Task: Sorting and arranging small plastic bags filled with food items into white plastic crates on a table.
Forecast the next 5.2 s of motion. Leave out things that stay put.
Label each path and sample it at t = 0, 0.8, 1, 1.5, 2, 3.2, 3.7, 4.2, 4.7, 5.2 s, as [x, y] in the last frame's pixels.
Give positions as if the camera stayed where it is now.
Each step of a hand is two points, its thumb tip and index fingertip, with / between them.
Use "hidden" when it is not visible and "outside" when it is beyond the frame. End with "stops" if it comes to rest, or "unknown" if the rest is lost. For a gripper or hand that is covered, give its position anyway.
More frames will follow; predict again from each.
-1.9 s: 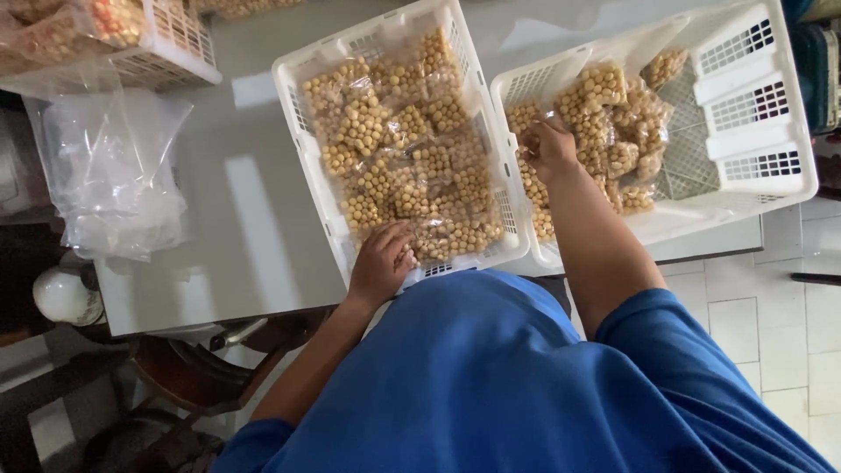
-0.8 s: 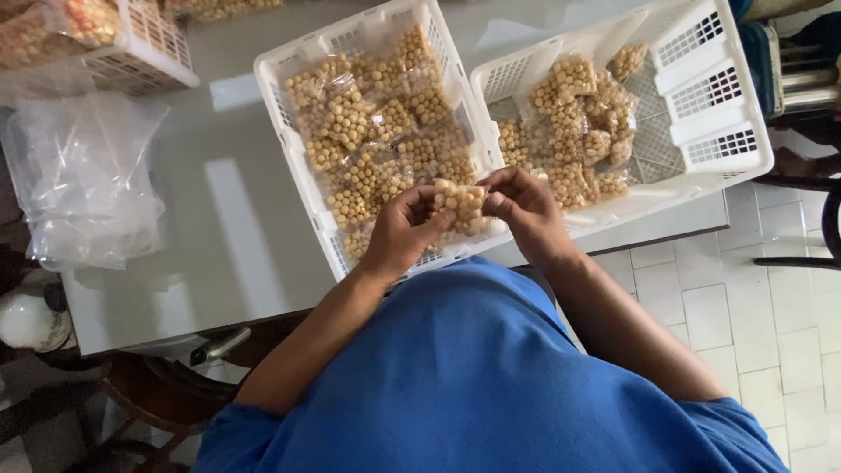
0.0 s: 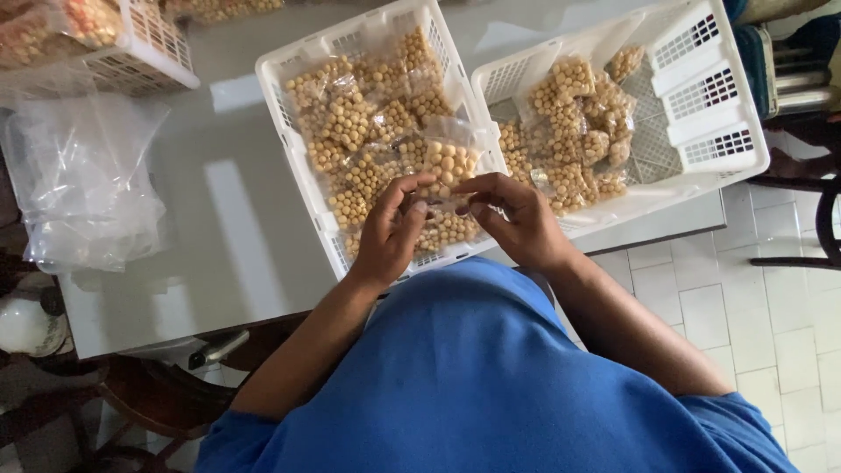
small clear bag of round snacks: [448, 163] [454, 202] [457, 203] [451, 207] [457, 196] [360, 92] [355, 76] stops
small clear bag of round snacks: [608, 185] [608, 185] [608, 185] [608, 185] [608, 185] [608, 185] [608, 185] [619, 171] [661, 127] [666, 140]
left hand: [415, 200]/[428, 173] [444, 213]/[445, 207] [448, 213]/[446, 208] [440, 210]/[439, 209] [453, 219]/[445, 212] [354, 98]/[350, 120] [429, 214]/[420, 179] [435, 212]/[421, 175] [505, 190]/[503, 156] [623, 159]/[613, 156]
right hand: [469, 207]/[453, 183] [443, 211]/[458, 211] [449, 213]/[463, 210] [442, 223]/[455, 209] [455, 201]/[462, 190] [492, 199]/[487, 194] [602, 155]/[604, 157] [610, 181]/[623, 175] [650, 146]/[657, 132] [624, 164]/[624, 160]

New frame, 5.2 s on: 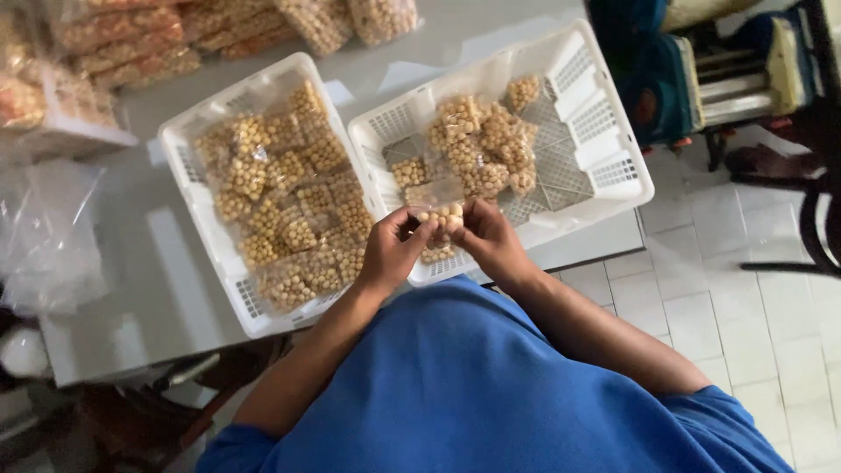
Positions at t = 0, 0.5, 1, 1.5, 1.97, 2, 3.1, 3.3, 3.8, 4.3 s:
small clear bag of round snacks: [439, 214] [388, 230] [405, 226] [386, 216] [386, 211] [387, 211] [370, 264] [324, 284] [240, 308] [241, 317]
left hand: [439, 220]/[437, 216] [402, 239]/[389, 252] [410, 234]/[405, 250] [392, 231]/[392, 247] [406, 225]/[397, 234] [408, 225]/[399, 232] [382, 256]/[382, 253] [347, 269]/[350, 265] [271, 307]/[269, 312] [267, 332]/[260, 327]
right hand: [435, 226]/[444, 220] [393, 231]/[403, 233] [413, 232]/[420, 231] [391, 227]/[399, 228] [396, 224]/[407, 223] [394, 224]/[406, 223] [394, 251]/[403, 248] [351, 267]/[360, 270] [285, 290]/[298, 285] [282, 309]/[296, 299]

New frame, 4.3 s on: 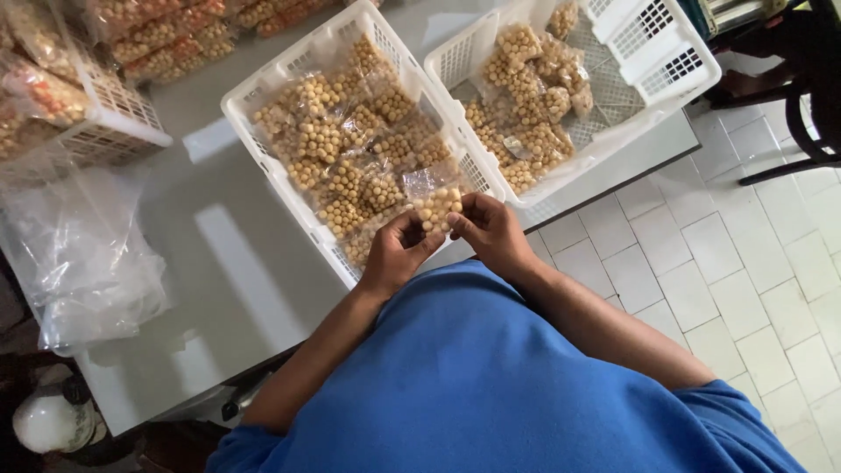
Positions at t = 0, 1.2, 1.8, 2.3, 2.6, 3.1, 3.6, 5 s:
small clear bag of round snacks: [438, 206] [402, 206] [391, 202] [370, 192] [306, 169] [334, 169] [361, 170] [361, 170]
small clear bag of round snacks: [548, 143] [548, 143] [548, 143] [548, 143] [548, 143] [548, 143] [537, 139] [486, 137]
left hand: [445, 235]/[431, 236] [419, 227]/[411, 228] [402, 223]/[393, 230] [379, 210]/[375, 211] [314, 199]/[284, 177] [346, 197]/[345, 171] [363, 199]/[340, 189] [519, 119]/[505, 138]
right hand: [448, 214]/[450, 210] [400, 220]/[419, 224] [389, 215]/[407, 222] [409, 213]/[410, 200] [424, 203]/[424, 193] [481, 172]/[475, 162] [529, 162]/[520, 141] [511, 131]/[515, 133]

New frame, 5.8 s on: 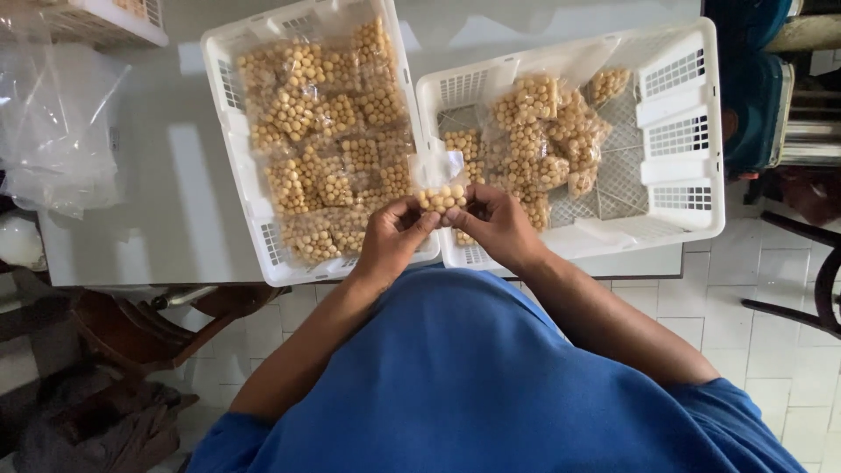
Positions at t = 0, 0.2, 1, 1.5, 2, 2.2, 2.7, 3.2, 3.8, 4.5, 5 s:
small clear bag of round snacks: [440, 192] [440, 190] [434, 188] [427, 194] [427, 190] [426, 188] [427, 193] [364, 160] stops
small clear bag of round snacks: [536, 97] [536, 97] [536, 97] [536, 97] [536, 97] [536, 97] [536, 97] [536, 97] [526, 113] [386, 221] [350, 244]
left hand: [439, 215]/[433, 219] [438, 207]/[435, 213] [455, 200]/[435, 210] [444, 204]/[426, 204] [436, 205]/[425, 200] [438, 200]/[429, 200] [441, 203]/[427, 211] [375, 179]/[342, 145] [389, 197]/[378, 165] [378, 235]/[384, 217] [333, 262]/[331, 265]
right hand: [446, 212]/[455, 209] [446, 208]/[454, 207] [452, 201]/[454, 194] [443, 212]/[443, 189] [441, 212]/[444, 190] [443, 205]/[444, 189] [447, 208]/[447, 192] [514, 166]/[508, 150] [537, 135]/[539, 118] [403, 235]/[419, 206] [328, 263]/[348, 267]

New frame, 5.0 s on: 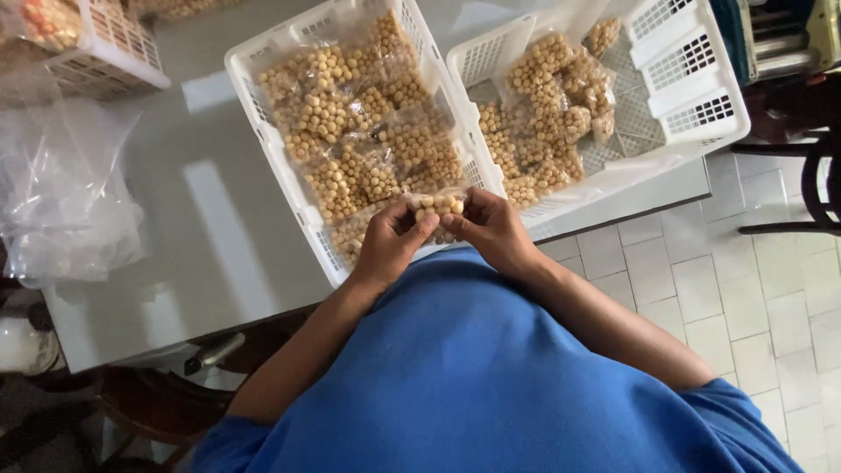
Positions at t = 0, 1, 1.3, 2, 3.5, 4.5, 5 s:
small clear bag of round snacks: [438, 205] [382, 197] [371, 194] [374, 181] [379, 188] [396, 219] [403, 219]
left hand: [440, 214]/[432, 224] [404, 217]/[396, 214] [392, 212]/[383, 211] [392, 205]/[385, 198] [390, 197]/[387, 216] [406, 241]/[409, 236] [399, 227]/[405, 223]
right hand: [434, 217]/[450, 220] [404, 214]/[424, 218] [390, 210]/[412, 213] [396, 196]/[398, 194] [392, 204]/[399, 203] [466, 172]/[461, 160] [509, 200]/[507, 180]

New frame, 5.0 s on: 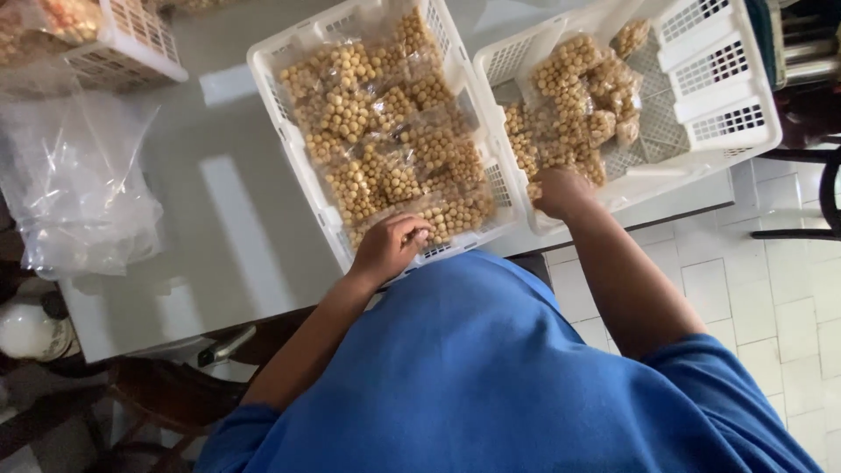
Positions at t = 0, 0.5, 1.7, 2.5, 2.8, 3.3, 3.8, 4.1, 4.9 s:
small clear bag of round snacks: [539, 192] [553, 135] [438, 198] [402, 143] stops
small clear bag of round snacks: hidden hidden hidden hidden [574, 181] [567, 168] [638, 2] [451, 169] [437, 207]
left hand: [425, 231]/[431, 226] [440, 220]/[443, 214] [437, 213]/[429, 208] [418, 174]/[413, 134] [433, 196]/[435, 150] [436, 215]/[436, 178] [434, 208]/[431, 178] [444, 201]/[444, 196] [442, 212]/[432, 226]
right hand: [532, 202]/[531, 182] [549, 139]/[568, 124] [447, 211]/[458, 205] [563, 138]/[556, 132] [580, 165]/[583, 158] [557, 183]/[566, 177] [626, 13]/[645, 6] [450, 179]/[459, 157] [452, 210]/[457, 209]

